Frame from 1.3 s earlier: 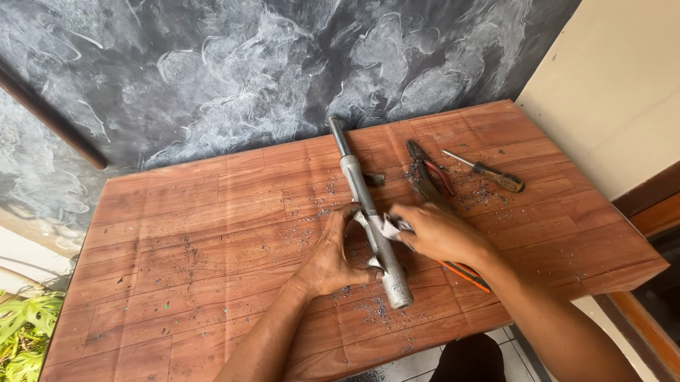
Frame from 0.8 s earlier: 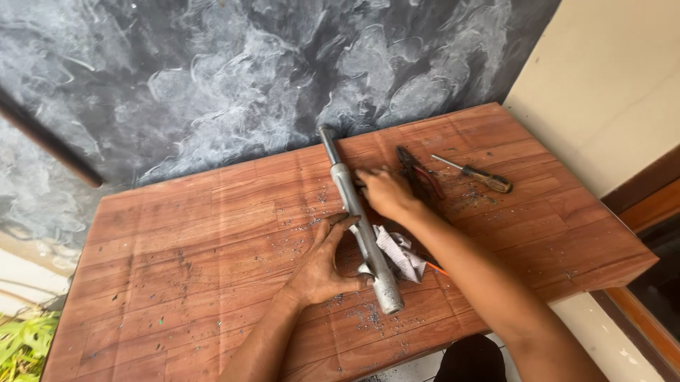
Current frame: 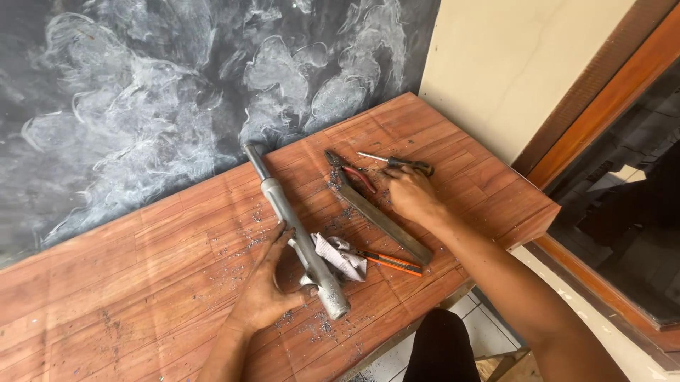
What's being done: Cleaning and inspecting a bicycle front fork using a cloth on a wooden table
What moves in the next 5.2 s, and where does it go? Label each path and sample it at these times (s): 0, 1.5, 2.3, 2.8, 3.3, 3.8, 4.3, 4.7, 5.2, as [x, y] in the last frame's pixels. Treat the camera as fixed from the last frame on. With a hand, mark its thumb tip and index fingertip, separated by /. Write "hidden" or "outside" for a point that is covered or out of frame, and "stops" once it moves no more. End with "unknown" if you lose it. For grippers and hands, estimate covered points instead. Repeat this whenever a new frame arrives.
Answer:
silver metal fork leg: [296, 230] [281, 236] [282, 237] [276, 236] [273, 240] stops
crumpled white cloth: [340, 257] [316, 296] [344, 308] [303, 325] [281, 276] [281, 242] [311, 266] [313, 338] [285, 213]
small flat metal scraper: [381, 178] [361, 191] stops
left hand: [309, 299]/[293, 231] [308, 295]/[272, 235] [300, 300]/[271, 230] [289, 311]/[262, 240] [294, 312]/[259, 242] [296, 314]/[256, 235] [296, 318]/[259, 238] [291, 316]/[272, 240] [282, 287]/[283, 254]
right hand: [400, 186]/[388, 182] [338, 291]/[317, 296] [358, 309]/[325, 300] [335, 328]/[305, 323] [302, 273]/[285, 272] [302, 251]/[287, 248] [324, 257]/[308, 258] [344, 340]/[319, 351] [306, 221]/[289, 214]

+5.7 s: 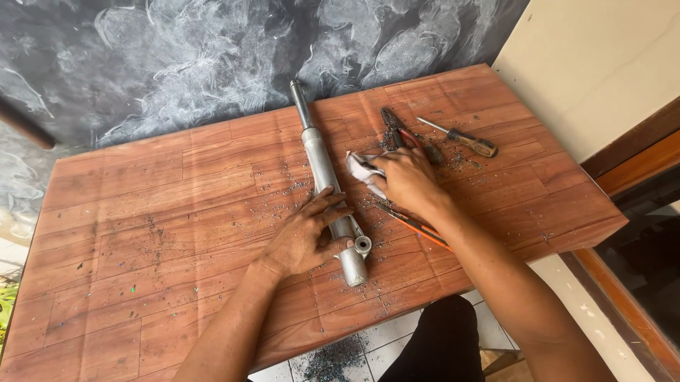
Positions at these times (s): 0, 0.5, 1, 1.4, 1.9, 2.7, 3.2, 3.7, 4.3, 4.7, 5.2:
orange utility knife: [414, 224] [414, 224] [373, 224] [397, 248] [401, 260] [402, 265] [414, 270] [401, 283] [408, 286] [408, 268] [436, 296]
left hand: [353, 243]/[351, 214] [345, 241]/[348, 213] [340, 236]/[348, 218] [342, 233]/[348, 219] [350, 236]/[353, 218] [351, 236]/[354, 217] [351, 236]/[356, 217] [350, 235]/[355, 216] [349, 238]/[354, 214] [354, 244]/[354, 215] [353, 245]/[353, 215]
right hand: [375, 177]/[373, 168] [404, 183]/[392, 152] [400, 230]/[387, 219] [365, 236]/[356, 230] [367, 247]/[361, 239] [365, 249]/[361, 244] [372, 256]/[370, 254] [364, 259]/[364, 259] [371, 272]/[370, 263] [370, 251]/[367, 250] [383, 291]/[377, 291]

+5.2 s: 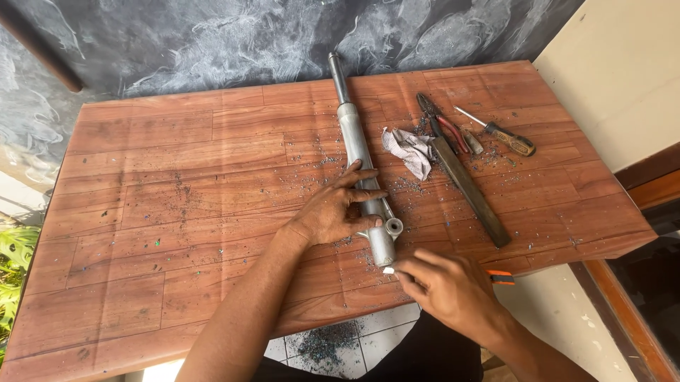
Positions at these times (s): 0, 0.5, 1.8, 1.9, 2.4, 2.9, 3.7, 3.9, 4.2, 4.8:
orange utility knife: [494, 277] [485, 262] [481, 259] [486, 267] [483, 261] [481, 253] [397, 257] [394, 260] [390, 258] [389, 252]
left hand: [382, 226]/[384, 196] [381, 225]/[384, 197] [378, 227]/[382, 197] [378, 230]/[381, 199] [376, 231]/[380, 199] [378, 228]/[381, 200] [374, 274]/[387, 214] [379, 272]/[386, 212] [383, 263]/[385, 217] [388, 260]/[387, 217]
right hand: [406, 274]/[400, 274] [400, 249]/[394, 248] [398, 242]/[393, 240] [400, 260]/[398, 254] [396, 255]/[395, 250] [396, 244]/[393, 243] [413, 272]/[404, 258] [407, 268]/[401, 257] [403, 264]/[396, 255] [399, 257]/[392, 248]

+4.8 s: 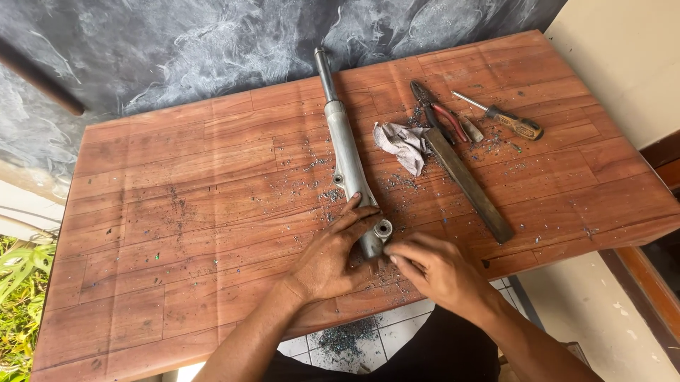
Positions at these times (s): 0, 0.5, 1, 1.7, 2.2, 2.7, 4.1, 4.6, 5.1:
orange utility knife: [386, 256] [388, 247] [388, 248] [384, 249] [385, 247] [386, 250] [476, 267] [481, 273] [473, 281]
left hand: [382, 266]/[381, 220] [368, 252]/[381, 221] [369, 252]/[382, 221] [369, 247]/[382, 223] [373, 249]/[382, 222] [367, 249]/[383, 222] [366, 244]/[380, 221] stops

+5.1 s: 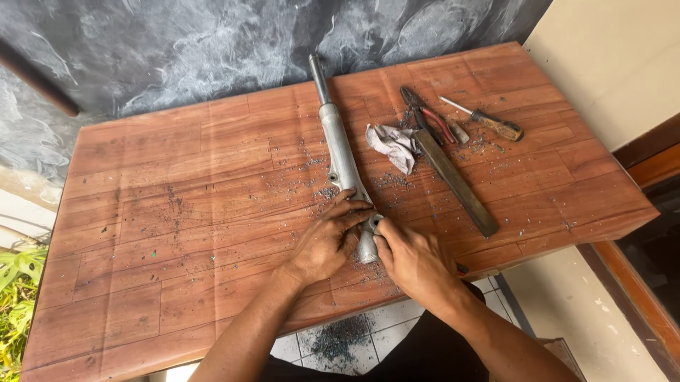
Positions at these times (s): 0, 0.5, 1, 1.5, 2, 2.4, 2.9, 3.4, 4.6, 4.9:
orange utility knife: [459, 267] [459, 268] [378, 234] [449, 291] [372, 235] [369, 237] [456, 264] [461, 246] [461, 243] [465, 229]
left hand: [357, 231]/[372, 215] [358, 221]/[362, 217] [361, 231]/[366, 226] [362, 225]/[367, 221] [355, 280]/[363, 231] [352, 276]/[363, 230] [361, 255]/[362, 213] [361, 255]/[360, 212] [363, 257]/[358, 214] [362, 258]/[355, 219]
right hand: [385, 239]/[380, 233] [386, 228]/[382, 226] [387, 240]/[389, 242] [382, 235]/[385, 233] [383, 243]/[380, 232] [378, 249]/[375, 241] [382, 221]/[375, 217] [384, 216]/[378, 213] [380, 219]/[373, 212] [379, 224]/[372, 218]

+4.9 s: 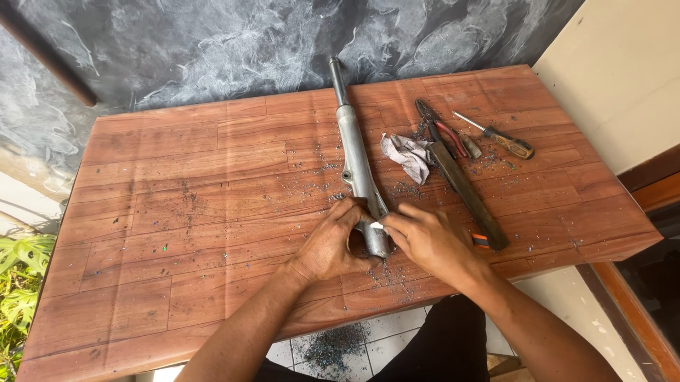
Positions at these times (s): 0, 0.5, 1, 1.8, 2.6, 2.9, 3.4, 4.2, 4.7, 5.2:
orange utility knife: [477, 239] [481, 254] [477, 271] [476, 266] [384, 245] [384, 231] [385, 240] stops
left hand: [373, 262]/[369, 224] [377, 261]/[373, 229] [382, 259]/[380, 234] [380, 255]/[380, 225] [377, 260]/[384, 238] [378, 259]/[383, 222] [377, 260]/[380, 232] [378, 261]/[379, 220] [381, 258]/[381, 211] [379, 261]/[380, 203]
right hand: [394, 230]/[386, 224] [398, 244]/[388, 240] [398, 245]/[395, 242] [400, 244]/[395, 239] [394, 255]/[398, 250] [392, 240]/[397, 234] [397, 248]/[398, 244] [394, 252]/[394, 247] [390, 246]/[393, 241] [397, 248]/[399, 242]

